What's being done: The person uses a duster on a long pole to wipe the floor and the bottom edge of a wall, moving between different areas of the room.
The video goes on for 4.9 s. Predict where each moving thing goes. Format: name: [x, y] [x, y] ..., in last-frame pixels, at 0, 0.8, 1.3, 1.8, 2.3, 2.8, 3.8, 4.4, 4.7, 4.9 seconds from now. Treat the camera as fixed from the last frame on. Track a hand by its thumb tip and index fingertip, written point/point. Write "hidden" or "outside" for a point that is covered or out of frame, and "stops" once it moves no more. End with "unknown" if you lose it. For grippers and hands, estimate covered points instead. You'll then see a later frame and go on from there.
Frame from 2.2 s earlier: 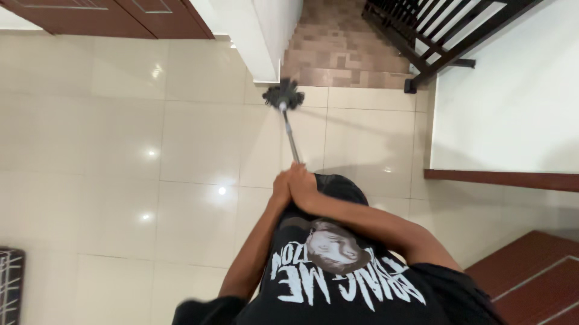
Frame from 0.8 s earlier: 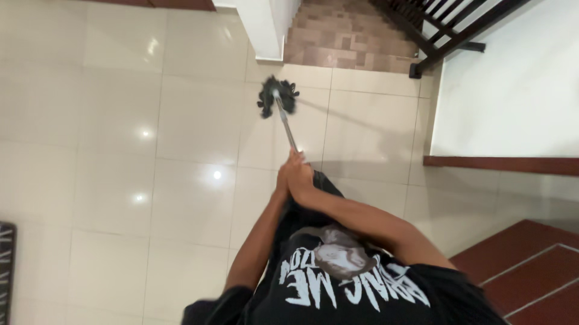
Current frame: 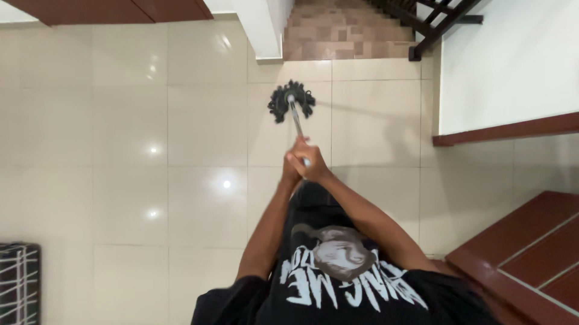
mop with dark string head and metal pole: [295, 116] [297, 97] [314, 104] [341, 115] [369, 132] [371, 141] [368, 124] [362, 133] [361, 114] [367, 127]
left hand: [309, 156]/[308, 145] [307, 150]/[304, 135] [316, 156]/[317, 139] [349, 167]/[345, 153] [388, 182]/[386, 168] [387, 182]/[384, 174] [375, 181]/[377, 170] [379, 185]/[376, 172] [370, 162]/[368, 148] [374, 166]/[376, 166]
right hand: [291, 157]/[301, 165] [288, 156]/[294, 160] [299, 165]/[299, 165] [335, 182]/[337, 184] [391, 191]/[392, 172] [384, 197]/[386, 186] [381, 192]/[391, 172] [372, 195]/[378, 182] [359, 180]/[365, 168] [365, 184]/[368, 171]

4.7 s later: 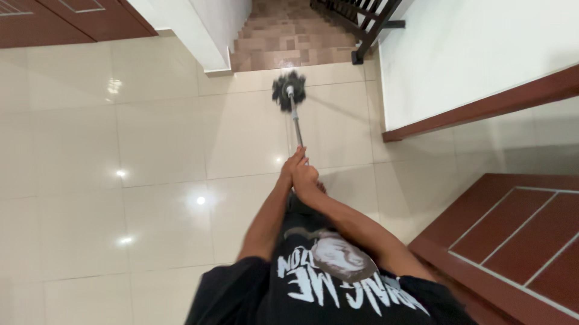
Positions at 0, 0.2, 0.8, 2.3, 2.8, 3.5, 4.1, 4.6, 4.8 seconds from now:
mop with dark string head and metal pole: [294, 114] [302, 126] [311, 127] [394, 92] [409, 114] [413, 150] [409, 207] [408, 197] [404, 195]
left hand: [307, 159]/[305, 146] [311, 163]/[315, 163] [313, 178]/[314, 165] [389, 136]/[391, 125] [414, 170]/[414, 153] [408, 199]/[409, 191] [412, 252]/[414, 240] [417, 250]/[417, 234] [418, 244]/[412, 226]
right hand: [301, 178]/[306, 166] [306, 181]/[308, 169] [308, 184]/[308, 174] [382, 143]/[383, 136] [398, 159]/[401, 156] [419, 203]/[419, 202] [418, 260]/[419, 255] [417, 256]/[425, 245] [415, 247]/[416, 241]

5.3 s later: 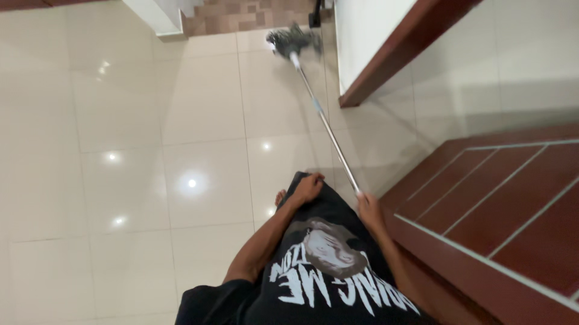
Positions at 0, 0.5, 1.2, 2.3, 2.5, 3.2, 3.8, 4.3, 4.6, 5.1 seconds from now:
mop with dark string head and metal pole: [318, 106] [308, 102] [286, 109] [235, 93] [228, 128] [218, 116] [183, 107] [155, 106] [148, 106] [134, 88]
left hand: [322, 183]/[324, 177] [323, 172]/[322, 161] [308, 162]/[306, 147] [243, 148]/[245, 135] [230, 173]/[237, 166] [227, 151]/[232, 143] [197, 149]/[200, 142] [162, 149]/[166, 144] [151, 145]/[158, 138] [145, 125]/[149, 120]
right hand: [359, 195]/[360, 197] [328, 164]/[335, 154] [303, 171]/[303, 160] [242, 159]/[245, 149] [234, 183]/[237, 174] [226, 161]/[227, 153] [193, 155]/[194, 144] [160, 154]/[162, 150] [158, 157]/[163, 153] [145, 134]/[150, 137]

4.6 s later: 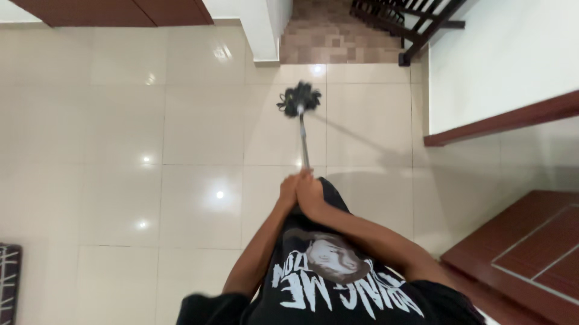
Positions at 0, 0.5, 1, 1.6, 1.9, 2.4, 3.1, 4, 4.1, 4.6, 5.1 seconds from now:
mop with dark string head and metal pole: [303, 132] [292, 114] [272, 103] [253, 125] [255, 150] [235, 158] [244, 164] [241, 172] [241, 183] [240, 195] [263, 188]
left hand: [309, 172]/[311, 165] [303, 152]/[302, 146] [297, 141]/[295, 130] [275, 164]/[278, 154] [270, 186]/[272, 176] [258, 207]/[260, 194] [269, 206]/[269, 195] [270, 212]/[268, 198] [269, 220]/[268, 206] [262, 234]/[262, 221] [285, 231]/[285, 218]
right hand: [302, 182]/[305, 178] [292, 159]/[293, 161] [295, 151]/[295, 145] [275, 175]/[274, 166] [269, 189]/[269, 185] [244, 223]/[242, 213] [244, 236]/[258, 237] [247, 223]/[259, 230] [246, 235]/[258, 242] [235, 253]/[243, 258] [261, 254]/[267, 258]

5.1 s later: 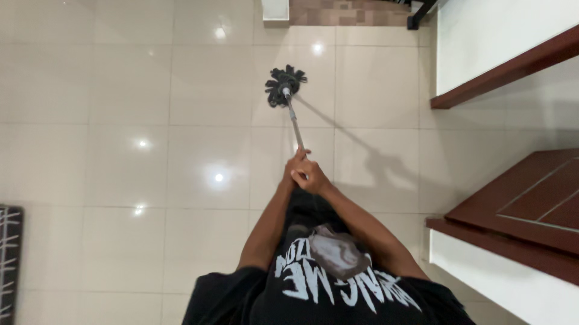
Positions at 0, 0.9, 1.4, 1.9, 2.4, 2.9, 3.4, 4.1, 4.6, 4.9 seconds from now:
mop with dark string head and metal pole: [292, 113] [338, 143] [348, 153] [362, 127] [352, 138] [356, 132] [376, 128] [400, 146] [408, 130] [406, 137]
left hand: [310, 164]/[309, 153] [358, 192]/[360, 184] [345, 207]/[347, 193] [334, 195]/[338, 191] [355, 195]/[358, 187] [362, 193]/[367, 181] [389, 178]/[389, 167] [416, 191]/[415, 182] [413, 185]/[413, 174] [411, 181]/[412, 173]
right hand: [292, 172]/[298, 176] [352, 197]/[354, 184] [349, 208]/[351, 204] [392, 209]/[394, 210] [357, 195]/[365, 185] [359, 191]/[364, 182] [379, 184]/[382, 171] [404, 194]/[405, 182] [411, 175]/[419, 164] [400, 177]/[400, 170]

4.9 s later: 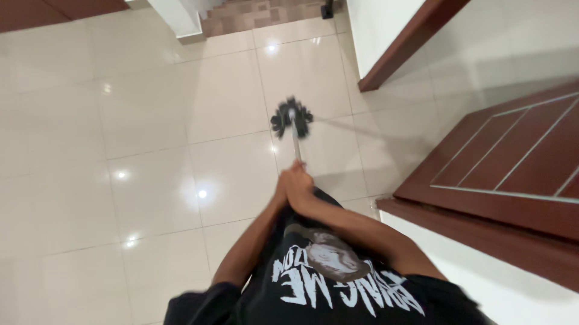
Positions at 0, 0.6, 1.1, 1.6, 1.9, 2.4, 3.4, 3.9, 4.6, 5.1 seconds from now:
mop with dark string head and metal pole: [294, 134] [316, 122] [358, 142] [378, 151] [391, 135] [380, 168] [387, 213] [378, 195] [389, 196] [382, 197]
left hand: [304, 176]/[305, 168] [315, 167]/[317, 160] [363, 194]/[365, 187] [385, 206]/[386, 198] [379, 199]/[383, 178] [373, 236]/[371, 222] [354, 257]/[357, 253] [370, 261]/[374, 257] [361, 252]/[365, 249] [378, 256]/[381, 252]
right hand: [297, 174]/[298, 166] [307, 169]/[309, 161] [354, 188]/[358, 180] [371, 207]/[371, 200] [381, 196]/[385, 184] [373, 212]/[383, 199] [403, 302]/[403, 301] [383, 257]/[389, 249] [411, 282]/[401, 284] [389, 250]/[393, 245]

